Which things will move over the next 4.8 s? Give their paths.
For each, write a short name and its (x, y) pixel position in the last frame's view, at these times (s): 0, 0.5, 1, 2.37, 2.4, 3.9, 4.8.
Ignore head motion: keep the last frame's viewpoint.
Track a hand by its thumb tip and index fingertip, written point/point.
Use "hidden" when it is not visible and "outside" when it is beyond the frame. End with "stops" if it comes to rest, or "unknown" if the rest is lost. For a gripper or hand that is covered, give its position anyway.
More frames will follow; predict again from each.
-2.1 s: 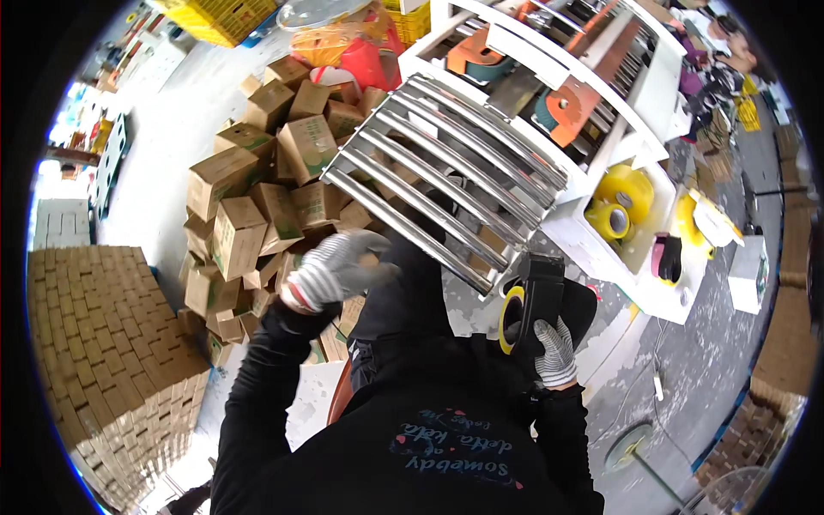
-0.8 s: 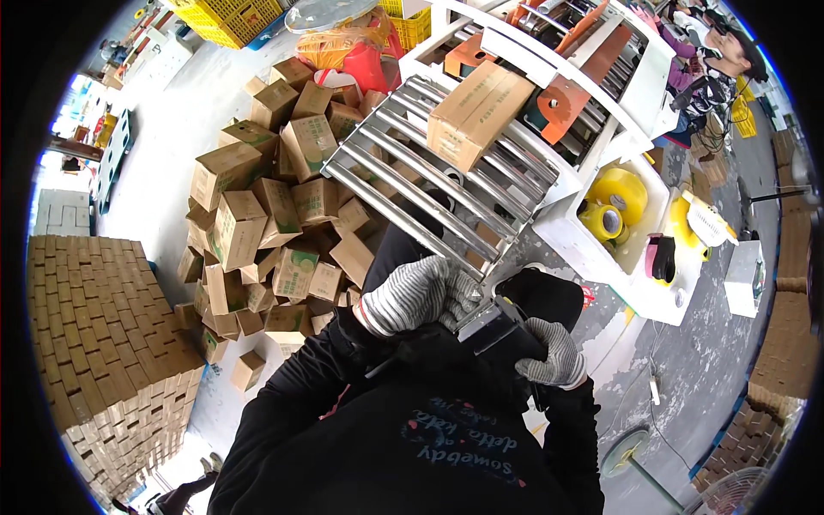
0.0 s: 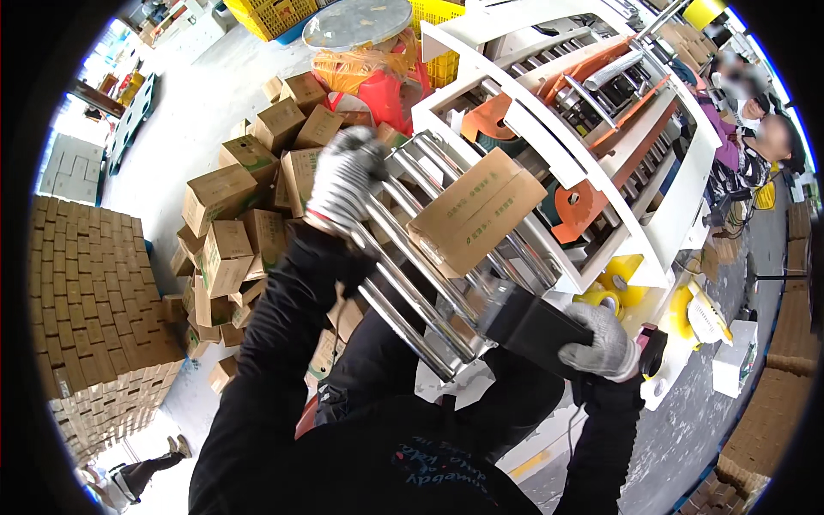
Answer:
black tape dispenser with yellow tape roll: (530, 328) (558, 306) (559, 298) (446, 370) (444, 368) (571, 293) (453, 354)
small cardboard box with green print: (476, 212) (476, 212) (476, 212) (407, 310) (408, 309) hidden hidden
small cardboard box with green print: hidden hidden hidden (476, 208) (476, 208) (476, 208) (415, 292)
left hand: (380, 151)/(378, 136) (510, 253)/(510, 259) (412, 157)/(415, 161) (414, 343)/(388, 278) (417, 338)/(395, 274) (434, 150)/(436, 151) (404, 343)/(403, 264)
right hand: (561, 353)/(562, 329) (577, 337)/(572, 302) (584, 318)/(590, 307) (448, 369)/(466, 362) (449, 367)/(466, 360) (577, 325)/(583, 300) (463, 366)/(478, 344)

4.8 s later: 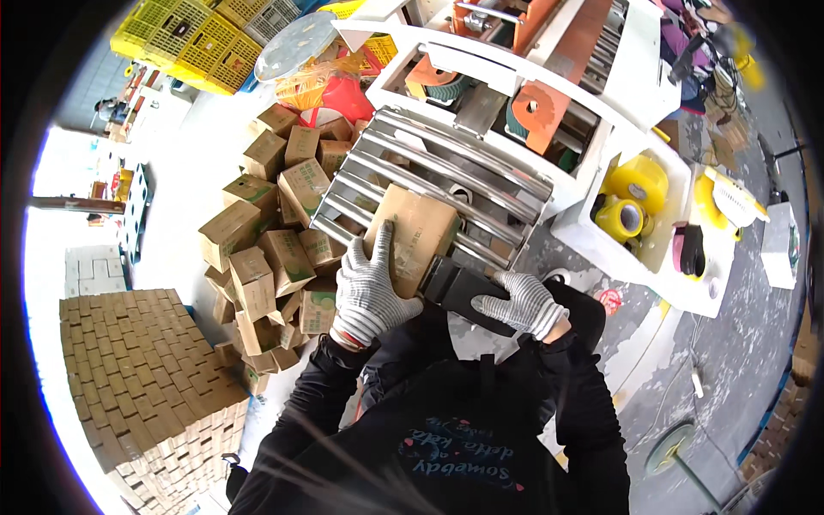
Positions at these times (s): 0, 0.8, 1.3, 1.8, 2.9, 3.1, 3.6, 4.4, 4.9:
black tape dispenser with yellow tape roll: (466, 294) (478, 307) (420, 328) (441, 344) (472, 344) (464, 337) (543, 201) (503, 243) (483, 324)
small cardboard box with green print: (407, 242) (375, 274) (203, 317) hidden hidden hidden hidden hidden hidden
small cardboard box with green print: hidden hidden hidden hidden (415, 132) (415, 132) (415, 132) (436, 187) (421, 291)
left hand: (413, 295)/(386, 219) (405, 293)/(346, 235) (203, 303)/(184, 305) (403, 308)/(413, 301) (362, 273)/(367, 273) (348, 260)/(354, 259) (358, 112)/(366, 108) (441, 250)/(412, 175) (411, 323)/(376, 246)
right hand: (477, 301)/(491, 278) (483, 296)/(493, 301) (427, 362)/(429, 326) (462, 376)/(471, 344) (487, 380)/(503, 342) (480, 366)/(500, 332) (561, 213)/(574, 211) (513, 254)/(522, 243) (495, 332)/(506, 317)

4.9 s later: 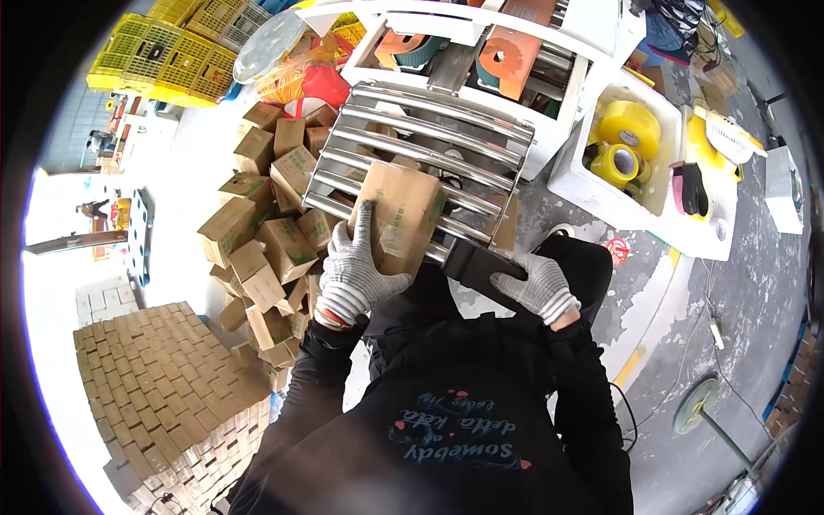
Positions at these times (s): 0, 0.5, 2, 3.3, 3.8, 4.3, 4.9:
black tape dispenser with yellow tape roll: (482, 272) (477, 271) (480, 295) (509, 144) (501, 146) (509, 150) (534, 253)
small cardboard box with green print: (395, 220) (286, 286) hidden hidden hidden hidden hidden
small cardboard box with green print: hidden hidden hidden (448, 127) (425, 96) (426, 91) (207, 300)
left hand: (407, 277)/(364, 204) (402, 259)/(355, 206) (442, 259)/(456, 254) (406, 130)/(402, 134) (448, 108)/(408, 79) (447, 114)/(412, 74) (242, 277)/(218, 273)
right hand: (493, 278)/(505, 263) (469, 249)/(493, 252) (493, 333)/(506, 300) (520, 143)/(526, 142) (521, 152)/(527, 151) (500, 129)/(518, 136) (556, 243)/(553, 247)

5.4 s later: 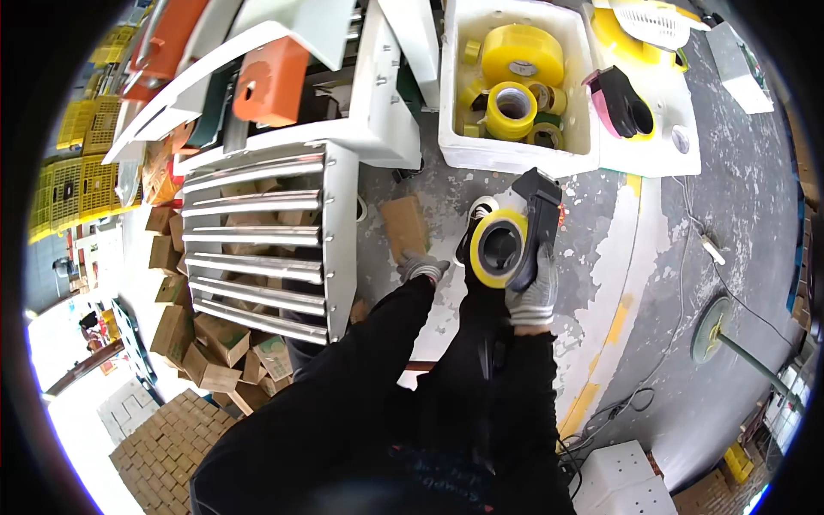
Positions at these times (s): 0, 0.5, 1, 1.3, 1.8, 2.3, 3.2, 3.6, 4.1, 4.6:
black tape dispenser with yellow tape roll: (518, 234) (539, 251) (644, 293) (380, 299) (254, 402) (263, 383) (371, 284) (422, 282) (384, 277) (332, 362)
small cardboard box with green print: (404, 228) (406, 225) (408, 256) (302, 263) (239, 340) (278, 304) (278, 304) (276, 296) (272, 290) (267, 416)
left hand: (440, 262)/(402, 251) (417, 235)/(385, 236) (332, 316)/(373, 275) (268, 313)/(293, 300) (171, 394)/(189, 362) (198, 345)/(202, 344) (257, 303)/(248, 296) (258, 318)/(224, 286) (285, 310)/(224, 260) (259, 402)/(232, 402)
right hand: (537, 248)/(531, 233) (580, 276)/(556, 251) (668, 343)/(657, 288) (421, 340)/(409, 270) (272, 457)/(269, 390) (260, 421)/(288, 374) (375, 297)/(396, 266) (418, 295)/(433, 269) (363, 257)/(391, 258) (319, 355)/(345, 348)

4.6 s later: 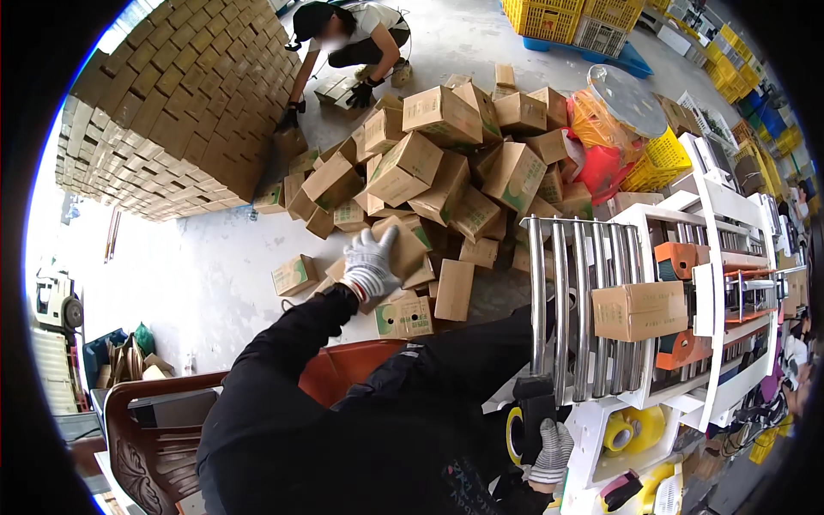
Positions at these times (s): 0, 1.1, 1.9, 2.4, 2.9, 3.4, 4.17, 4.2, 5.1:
black tape dispenser with yellow tape roll: (532, 420) (542, 413) (631, 439) (567, 409) (548, 400) (547, 396) (542, 390) (542, 390) (514, 403)
small cardboard box with green print: (639, 310) (639, 310) (639, 310) (639, 310) (528, 316) (567, 324) (554, 321) (553, 321) hidden
left hand: (417, 269)/(407, 220) (482, 215)/(480, 195) (624, 274)/(626, 276) (579, 243)/(574, 246) (538, 286)/(529, 279) (516, 354)/(577, 286) (559, 339)/(589, 283) (558, 342)/(585, 282) (517, 349)/(520, 350)
right hand: (552, 425)/(547, 433) (547, 427)/(547, 428) (631, 451)/(628, 444) (568, 428)/(570, 431) (544, 416)/(549, 413) (544, 417)/(549, 412) (557, 378)/(553, 387) (559, 385)/(552, 393) (504, 436)/(524, 422)

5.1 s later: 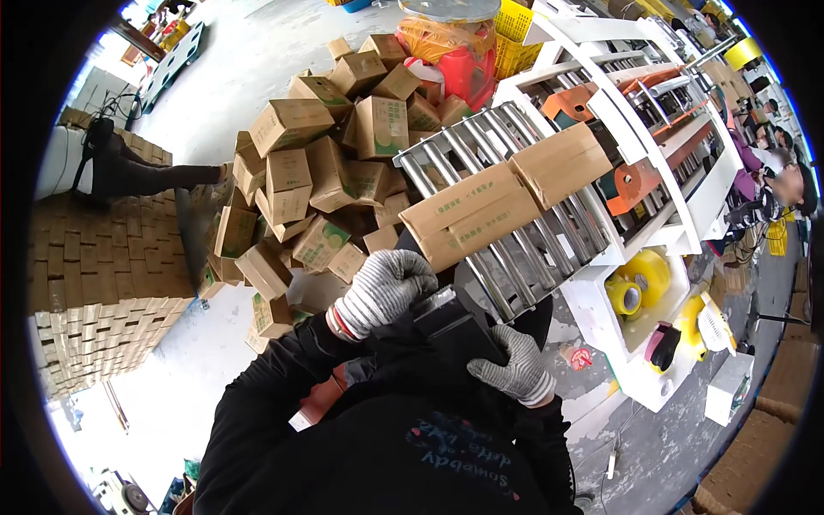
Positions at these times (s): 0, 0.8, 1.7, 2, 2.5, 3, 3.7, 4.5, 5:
black tape dispenser with yellow tape roll: (460, 331) (497, 310) (499, 309) (486, 317) (481, 330) (594, 295) (534, 281) (524, 289) (506, 295)
small cardboard box with green print: (469, 215) (469, 215) (467, 234) (248, 225) hidden hidden hidden hidden hidden
small cardboard box with green print: (561, 165) (561, 165) (561, 165) (561, 165) (561, 165) (561, 165) (488, 221) (512, 219) (443, 210)
left hand: (426, 281)/(430, 281) (402, 208)/(395, 199) (470, 260)/(444, 196) (268, 237)/(219, 199) (471, 288)/(473, 287) (497, 141)/(503, 141) (450, 198)/(449, 199) (498, 219)/(477, 167) (452, 251)/(430, 176)
right hand: (471, 367)/(487, 342) (502, 330)/(511, 311) (503, 293)/(506, 301) (484, 339)/(482, 314) (486, 368)/(494, 343) (604, 321)/(610, 312) (547, 301)/(554, 289) (535, 298)/(544, 294) (515, 283)/(517, 293)

